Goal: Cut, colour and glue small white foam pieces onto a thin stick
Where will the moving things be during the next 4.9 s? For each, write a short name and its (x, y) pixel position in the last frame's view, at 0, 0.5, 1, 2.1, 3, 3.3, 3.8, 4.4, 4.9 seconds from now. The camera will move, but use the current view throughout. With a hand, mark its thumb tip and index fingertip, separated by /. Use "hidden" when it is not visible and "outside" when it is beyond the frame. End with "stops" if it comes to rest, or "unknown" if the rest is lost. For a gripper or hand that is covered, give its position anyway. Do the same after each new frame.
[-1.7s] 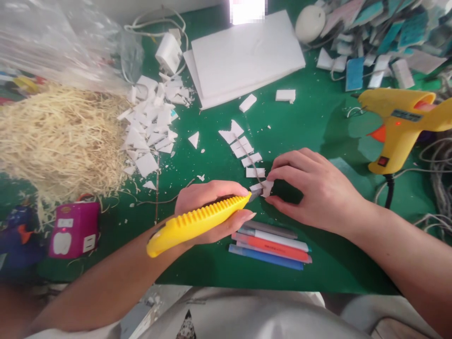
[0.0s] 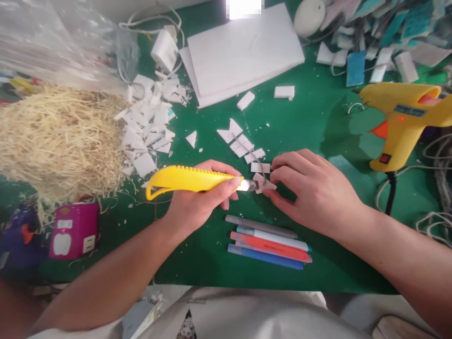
yellow utility knife: (197, 180) (198, 178) (190, 204) (183, 236) (218, 228) (220, 230) (218, 227) (203, 216) (207, 215)
left hand: (238, 179)/(238, 180) (239, 177)/(237, 180) (239, 191)/(238, 184) (237, 207)/(236, 197) (253, 208)/(263, 197) (248, 211)/(266, 200) (251, 206)/(262, 195) (244, 196)/(252, 187) (246, 195)/(251, 187)
right hand: (270, 184)/(272, 187) (268, 184)/(272, 187) (270, 183)/(272, 187) (273, 177)/(256, 171) (277, 171)/(257, 172) (278, 170)/(257, 174) (273, 174)/(258, 173) (269, 177)/(257, 174) (268, 177)/(256, 174)

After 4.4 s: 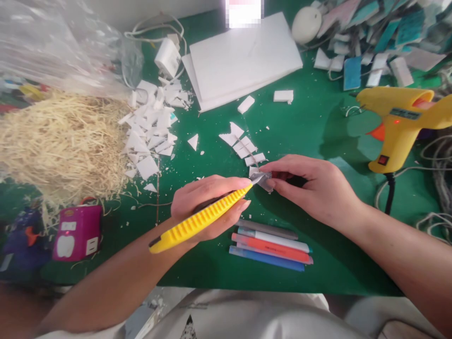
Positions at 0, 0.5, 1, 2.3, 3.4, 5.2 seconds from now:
yellow utility knife: (205, 217) (209, 216) (208, 215) (219, 232) (207, 221) hidden
left hand: (245, 197)/(252, 188) (246, 196)/(252, 188) (246, 196)/(251, 187) (247, 209)/(265, 200) (246, 204)/(254, 193) unknown
right hand: (269, 178)/(258, 176) (268, 178)/(257, 176) (270, 177)/(258, 178) (272, 175)/(255, 177) (272, 177)/(254, 178) (282, 179)/(272, 178)

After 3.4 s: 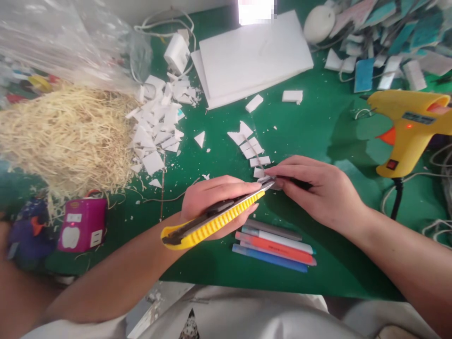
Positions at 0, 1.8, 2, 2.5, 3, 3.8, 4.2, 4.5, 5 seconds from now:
yellow utility knife: (215, 218) hidden (191, 220) (197, 226) (206, 241) (216, 251) (221, 254) (207, 252) (207, 244)
right hand: (279, 177)/(260, 178) (290, 179)/(280, 178) (289, 180)/(280, 190) (277, 193)/(275, 185) (275, 192)/(276, 188) (273, 192)/(277, 190) (274, 191)/(277, 190) (275, 191)/(276, 190) (277, 189)/(277, 190)

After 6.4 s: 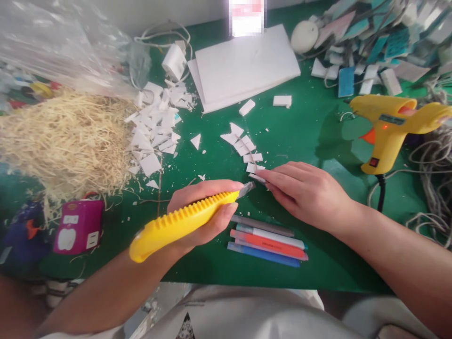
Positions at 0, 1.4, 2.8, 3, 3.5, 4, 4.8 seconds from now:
yellow utility knife: (186, 219) (212, 214) (216, 215) (218, 217) stops
left hand: (236, 199)/(239, 189) (246, 202)/(254, 183) (247, 204)/(257, 183) (249, 205)/(262, 184) stops
right hand: (270, 183)/(256, 176) (274, 174)/(256, 172) stops

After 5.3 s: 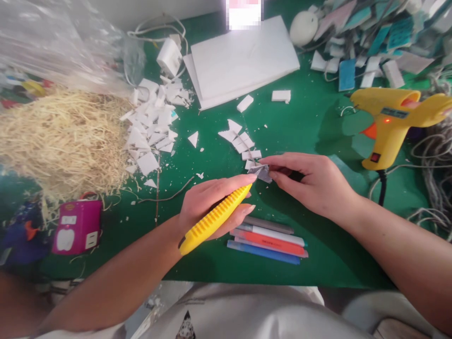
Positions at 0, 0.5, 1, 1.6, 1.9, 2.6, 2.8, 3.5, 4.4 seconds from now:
yellow utility knife: (217, 217) (214, 215) (212, 213) (214, 215) (214, 215) (216, 215) (213, 219) (200, 256) (173, 246)
short piece of twine: (169, 198) (169, 198) (169, 198) (169, 198) (169, 198) (169, 198) (169, 198) (169, 198) (175, 189)
left hand: (249, 205)/(260, 182) (247, 202)/(257, 181) (246, 202)/(257, 180) (249, 206)/(258, 183) (248, 205)/(259, 183) (249, 205)/(260, 183) (249, 208)/(257, 189) (210, 237)/(232, 229) (181, 190)/(180, 200)

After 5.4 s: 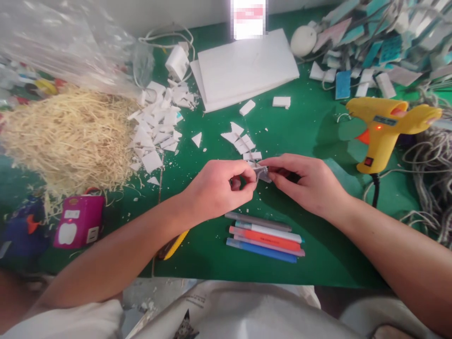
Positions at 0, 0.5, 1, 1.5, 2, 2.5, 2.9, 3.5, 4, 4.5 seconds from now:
short piece of twine: (254, 170) (244, 169) (260, 161) (223, 155) (256, 175) (256, 168) (255, 167) (259, 179) (253, 171) (258, 176)
left hand: (249, 185)/(251, 190) (244, 160)/(242, 165) (257, 164)/(253, 171) (223, 146)/(217, 152) (255, 182)/(252, 186) (249, 168)/(253, 172) (252, 171)/(259, 158) (251, 181)/(257, 184) (247, 171)/(250, 174) (253, 178)/(256, 181)
right hand: (271, 173)/(256, 170) (270, 181)/(254, 175) (253, 188)/(252, 189) (265, 184)/(266, 187) (261, 181)/(255, 171) (265, 177)/(261, 179) (257, 186)/(257, 174) (265, 184)/(262, 190) (261, 177)/(265, 172) (269, 175)/(255, 149)

